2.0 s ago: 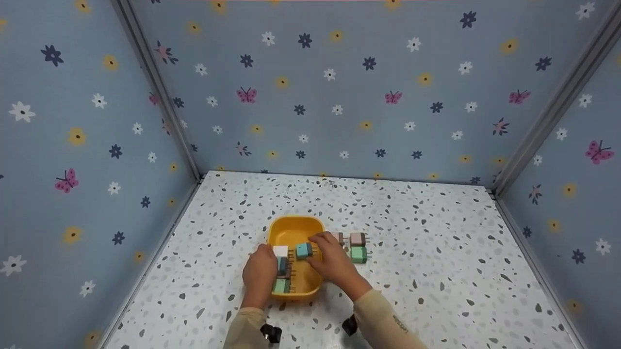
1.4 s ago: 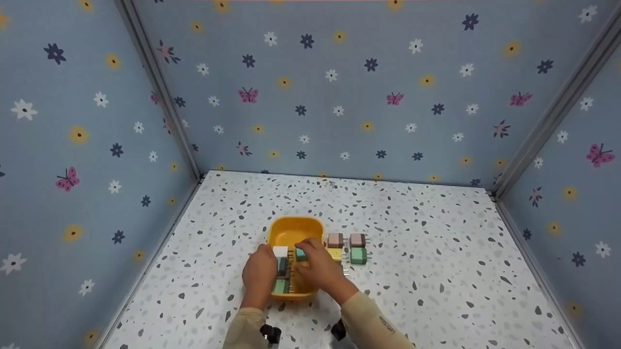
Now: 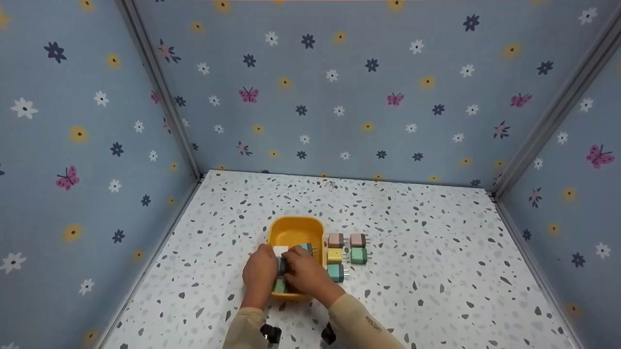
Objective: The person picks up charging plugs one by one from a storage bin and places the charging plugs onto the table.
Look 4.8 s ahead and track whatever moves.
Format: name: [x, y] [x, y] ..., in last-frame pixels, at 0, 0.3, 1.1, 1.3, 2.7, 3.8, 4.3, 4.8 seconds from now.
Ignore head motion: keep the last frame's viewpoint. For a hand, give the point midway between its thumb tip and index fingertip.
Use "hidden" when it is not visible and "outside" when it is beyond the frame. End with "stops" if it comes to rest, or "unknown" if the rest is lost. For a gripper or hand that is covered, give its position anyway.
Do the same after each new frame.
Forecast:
teal charging plug: [281, 266] [282, 265] [282, 266] [282, 265] [282, 265] [287, 267] [292, 269] [298, 268]
right hand: [275, 259] [275, 259] [272, 260] [271, 260] [270, 260] [282, 262] [286, 266] [294, 263]

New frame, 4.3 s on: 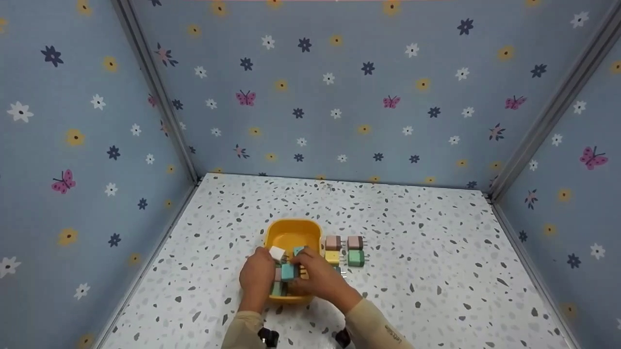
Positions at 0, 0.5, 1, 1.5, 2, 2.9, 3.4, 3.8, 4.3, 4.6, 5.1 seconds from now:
teal charging plug: [289, 271] [295, 271] [303, 269] [313, 267] [324, 266] [337, 265] [343, 267] [346, 267] [352, 269] [354, 270] [356, 272]
right hand: [283, 269] [291, 266] [299, 264] [309, 261] [319, 260] [333, 259] [339, 261] [343, 262] [349, 263] [351, 263] [353, 266]

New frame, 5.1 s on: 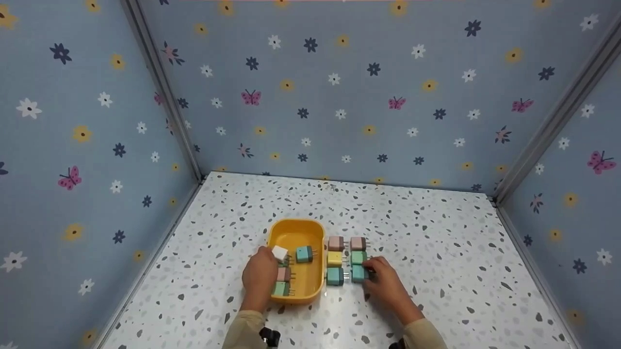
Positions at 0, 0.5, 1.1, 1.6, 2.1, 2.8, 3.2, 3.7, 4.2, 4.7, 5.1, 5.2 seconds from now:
right hand: [356, 267] [356, 268] [355, 268] [352, 260] [344, 253] [324, 249] [315, 248] [306, 249] [300, 250] [298, 248] stops

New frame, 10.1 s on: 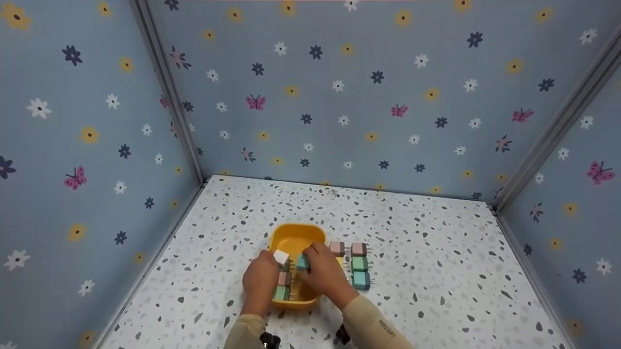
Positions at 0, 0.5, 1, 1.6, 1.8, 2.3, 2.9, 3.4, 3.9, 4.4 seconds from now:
teal charging plug: [303, 262] [311, 257] [319, 255] [330, 252] [335, 251] [345, 249] [356, 249] [364, 248] [371, 248] [378, 248]
right hand: [294, 258] [304, 254] [313, 251] [323, 249] [325, 249] [339, 245] [349, 244] [358, 242] [365, 242] [371, 242]

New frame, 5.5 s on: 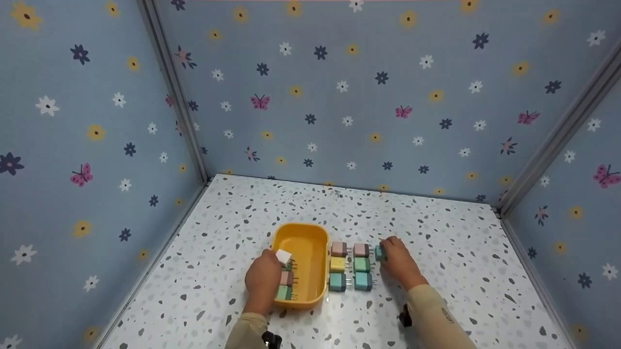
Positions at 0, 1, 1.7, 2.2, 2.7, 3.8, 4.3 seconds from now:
right hand: [374, 245] [373, 246] [371, 245] [366, 246] [360, 247] [336, 245] [321, 244]

